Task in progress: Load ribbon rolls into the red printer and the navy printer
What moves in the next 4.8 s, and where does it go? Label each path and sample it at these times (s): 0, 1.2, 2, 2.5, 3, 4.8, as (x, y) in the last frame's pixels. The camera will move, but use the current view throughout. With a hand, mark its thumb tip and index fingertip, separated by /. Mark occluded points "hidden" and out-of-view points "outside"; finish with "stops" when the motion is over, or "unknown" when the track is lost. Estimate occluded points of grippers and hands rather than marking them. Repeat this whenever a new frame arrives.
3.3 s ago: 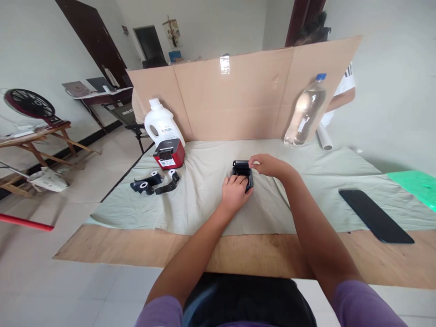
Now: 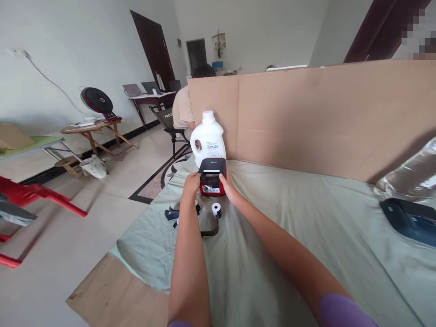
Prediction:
red printer with black lid: (213, 177) (317, 230) (316, 229) (314, 229) (315, 226) (318, 223)
left hand: (201, 174)/(204, 173) (305, 230)/(294, 211) (302, 225)/(297, 205) (300, 224)/(292, 201) (296, 220)/(292, 204) (298, 219)/(300, 209)

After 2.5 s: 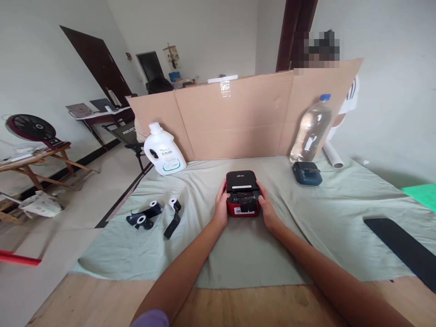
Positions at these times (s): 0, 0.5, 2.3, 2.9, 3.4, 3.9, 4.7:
black ribbon roll with white core: (175, 204) (175, 204) (175, 204) (175, 204) (172, 204) (200, 195) (226, 188)
black ribbon roll with white core: hidden hidden (185, 184) (180, 191) stops
left hand: (230, 192)/(226, 178) (227, 190)/(227, 181) (227, 189)/(230, 182) (229, 189)/(229, 179) (227, 191)/(228, 180) (228, 188)/(231, 182) (238, 188)/(234, 172)
right hand: (259, 194)/(256, 180) (260, 185)/(251, 181) (178, 181)/(182, 180) (174, 191)/(172, 188) (173, 207)/(171, 208) (198, 190)/(194, 180) (235, 180)/(232, 180)

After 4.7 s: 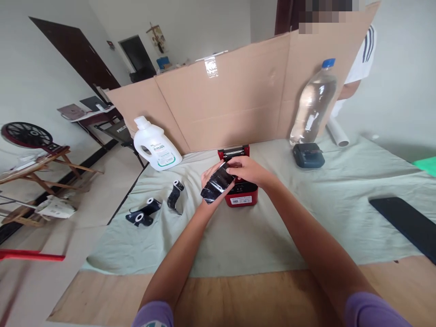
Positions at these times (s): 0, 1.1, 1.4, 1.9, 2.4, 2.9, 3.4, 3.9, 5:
black ribbon roll with white core: (219, 180) (235, 179) (236, 180) hidden hidden hidden hidden hidden hidden
left hand: (232, 179)/(227, 162) (235, 188)/(238, 188) (233, 188)/(237, 189) (229, 186)/(234, 187) (225, 178)/(225, 170) (225, 178)/(225, 169) (224, 180)/(225, 170) (224, 180)/(226, 169) (175, 187)/(173, 180)
right hand: (227, 171)/(224, 171) (247, 158)/(246, 163) (248, 147)/(246, 148) (251, 175)/(250, 159) (251, 175)/(252, 159) (252, 172)/(252, 160) (251, 173)/(251, 160) (251, 175)/(248, 163) (254, 173)/(251, 165)

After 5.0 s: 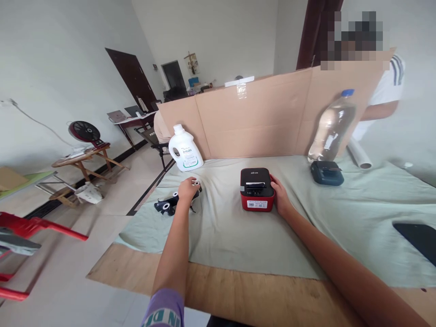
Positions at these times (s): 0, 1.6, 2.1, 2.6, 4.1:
navy portable printer: (326, 174) (326, 174) (326, 174) (325, 170) (258, 199)
red printer with black lid: (257, 190) (191, 169) stops
black ribbon roll with white core: (196, 185) (193, 198) stops
left hand: (197, 185)/(196, 180) (182, 169)/(185, 170) (193, 172)/(196, 164) (269, 233)/(272, 216) (244, 202)/(249, 197)
right hand: (271, 182)/(269, 174) (191, 177)/(195, 160) (260, 184)/(258, 177) (313, 174)/(346, 162) (257, 214)/(267, 189)

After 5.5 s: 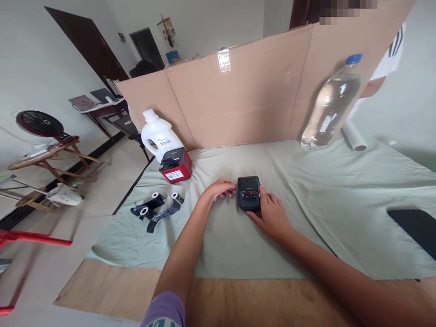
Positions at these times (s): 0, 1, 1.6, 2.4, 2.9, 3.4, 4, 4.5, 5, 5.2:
navy portable printer: (249, 194) (249, 193) (249, 194) (249, 189) (250, 187) (250, 187) (252, 189) (252, 184) (251, 180) (250, 183)
black ribbon roll with white core: hidden hidden hidden hidden hidden (252, 180) (235, 167) (182, 175) (185, 185) (185, 185)
left hand: (238, 188)/(235, 191) (239, 189)/(236, 193) (236, 193)/(241, 183) (238, 178)/(240, 173) (241, 180)/(240, 173) (242, 184)/(240, 176) (241, 184)/(243, 178) unknown
right hand: (249, 208)/(260, 184) (249, 208)/(262, 184) (251, 208)/(260, 185) (252, 206)/(260, 185) (256, 207)/(259, 186) (252, 180)/(252, 181) (228, 162)/(234, 159) (182, 174)/(183, 170) (172, 179)/(178, 178) (169, 199)/(175, 193)

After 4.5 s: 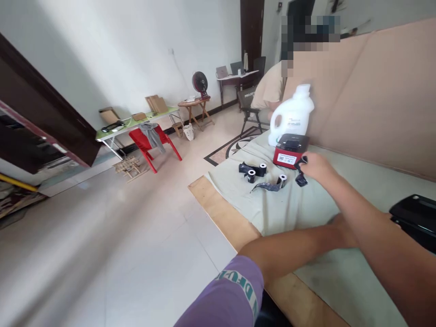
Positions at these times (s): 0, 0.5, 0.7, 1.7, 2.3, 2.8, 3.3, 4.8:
navy portable printer: (423, 243) (424, 236) (422, 240) outside outside (435, 249) (434, 259) outside
black ribbon roll with white core: (281, 182) (281, 182) (280, 184) outside (418, 242) (414, 248) hidden hidden
black ribbon roll with white core: (302, 166) (294, 176) (294, 176) (294, 176) (294, 176) (294, 176) (294, 176) hidden
right hand: (302, 165)/(302, 161) (289, 164)/(291, 165) (278, 179)/(283, 177) outside (417, 238)/(409, 228) outside (424, 243)/(417, 230) outside

